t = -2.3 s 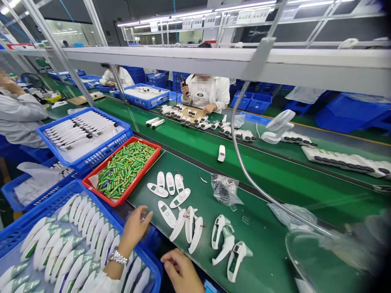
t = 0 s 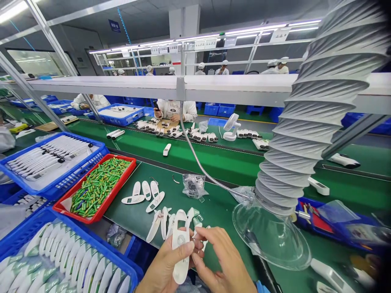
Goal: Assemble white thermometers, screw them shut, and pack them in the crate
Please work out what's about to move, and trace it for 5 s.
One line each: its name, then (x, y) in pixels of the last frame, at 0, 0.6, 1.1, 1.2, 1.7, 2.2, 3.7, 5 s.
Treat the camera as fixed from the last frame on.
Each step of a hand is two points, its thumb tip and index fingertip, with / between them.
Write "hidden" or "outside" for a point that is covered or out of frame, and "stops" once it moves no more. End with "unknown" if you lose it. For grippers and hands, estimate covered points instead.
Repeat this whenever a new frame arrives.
white thermometer front cover: (181, 247) (180, 266) (178, 263) (177, 260) (182, 249) (188, 248) (192, 292) (202, 264)
small clear display lens: (195, 237) (197, 259) (202, 262) (206, 258) hidden hidden hidden hidden
left hand: (193, 241)/(194, 236) (196, 266)/(193, 251) (194, 256)/(190, 246) (193, 251)/(189, 243) (203, 247)/(195, 237) (208, 246)/(199, 239) outside/(204, 277) (209, 267)/(201, 260)
right hand: (199, 250)/(195, 232) (202, 261)/(199, 261) (210, 261)/(211, 271) (214, 258)/(214, 268) (220, 250)/(209, 243) (214, 256)/(209, 241) (216, 284)/(201, 271) (220, 263)/(221, 254)

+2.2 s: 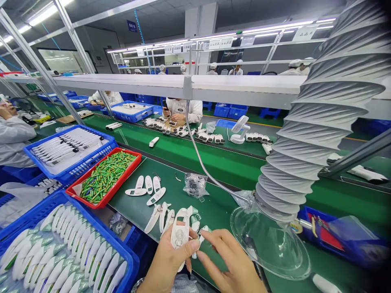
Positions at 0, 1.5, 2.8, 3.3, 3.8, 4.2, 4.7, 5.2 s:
white thermometer front cover: (180, 238) (181, 276) (193, 255) (199, 248) (202, 248) (203, 250) (203, 252) (204, 254)
left hand: (199, 239)/(192, 232) (199, 285)/(193, 267) (199, 259)/(193, 252) (202, 254)/(198, 251) (203, 249)/(201, 254) (201, 248)/(196, 259) (199, 252)/(193, 260) (200, 253)/(196, 261)
right hand: (204, 249)/(201, 234) (204, 275)/(191, 261) (210, 257)/(213, 251) (204, 251)/(214, 259) (208, 250)/(217, 261) (214, 246)/(218, 261) (213, 247)/(223, 266) (213, 247)/(223, 264)

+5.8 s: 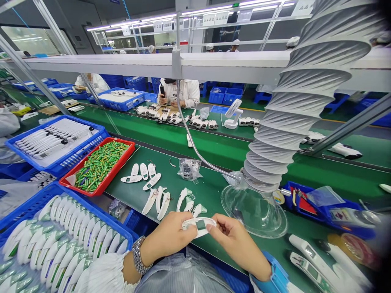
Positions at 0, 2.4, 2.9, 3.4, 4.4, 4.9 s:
white thermometer front cover: (199, 226) (235, 263) (200, 265) (196, 273) (216, 282) (219, 282)
small clear display lens: hidden outside (231, 292) (232, 287) (229, 280) (232, 279)
left hand: (194, 226)/(187, 232) outside/(249, 274) outside/(218, 268) outside/(211, 280) outside outside
right hand: (206, 222)/(215, 235) outside/(266, 284) outside/(230, 290) (235, 285)/(235, 286) (234, 276)/(229, 281) (237, 273)/(233, 277)

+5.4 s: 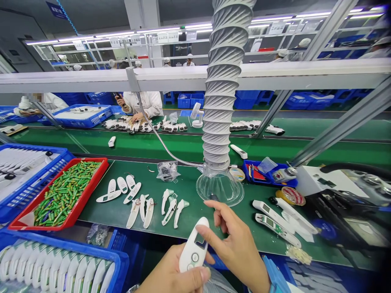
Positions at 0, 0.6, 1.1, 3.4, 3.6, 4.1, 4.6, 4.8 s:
white thermometer front cover: (194, 248) (189, 240) (204, 257) outside outside outside outside outside
white thermometer body with green tip: (180, 212) (180, 212) (180, 212) outside outside outside outside outside
small clear display lens: (200, 240) (192, 227) (207, 240) hidden hidden hidden hidden hidden
left hand: (214, 266)/(212, 263) (189, 266)/(183, 225) (182, 228)/(176, 216) outside outside outside outside outside
right hand: (201, 222)/(205, 203) (179, 236)/(174, 231) (197, 244)/(193, 243) outside outside outside unknown

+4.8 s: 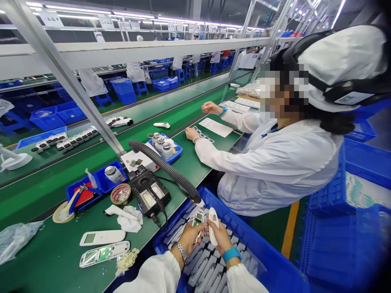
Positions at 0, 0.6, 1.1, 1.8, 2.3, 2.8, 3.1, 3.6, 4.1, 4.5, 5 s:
white thermometer front cover: (213, 226) (156, 282) outside hidden hidden hidden hidden hidden hidden hidden hidden
white thermometer body with green tip: (197, 224) outside outside hidden hidden hidden hidden hidden hidden hidden hidden
left hand: (205, 220)/(204, 225) outside unknown

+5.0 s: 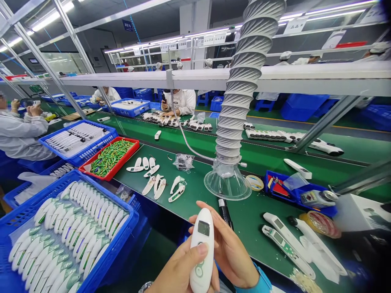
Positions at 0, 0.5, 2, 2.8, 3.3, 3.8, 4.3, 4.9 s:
white thermometer front cover: (202, 249) (203, 251) (224, 251) (201, 200) stops
white thermometer body with green tip: (202, 249) (203, 251) (222, 247) (201, 199) stops
white thermometer front cover: (152, 171) (152, 171) (152, 171) (152, 171) (152, 171) (155, 170) (149, 176) (156, 197)
left hand: (204, 240)/(214, 248) (211, 259)/(216, 255) (220, 269)/(218, 258) (203, 207)/(199, 203) (151, 177)/(150, 176) (155, 173)/(152, 171) (149, 178)/(149, 178) (152, 197)/(155, 191)
right hand: (212, 208)/(197, 201) (210, 210)/(197, 201) (224, 203)/(211, 224) unknown

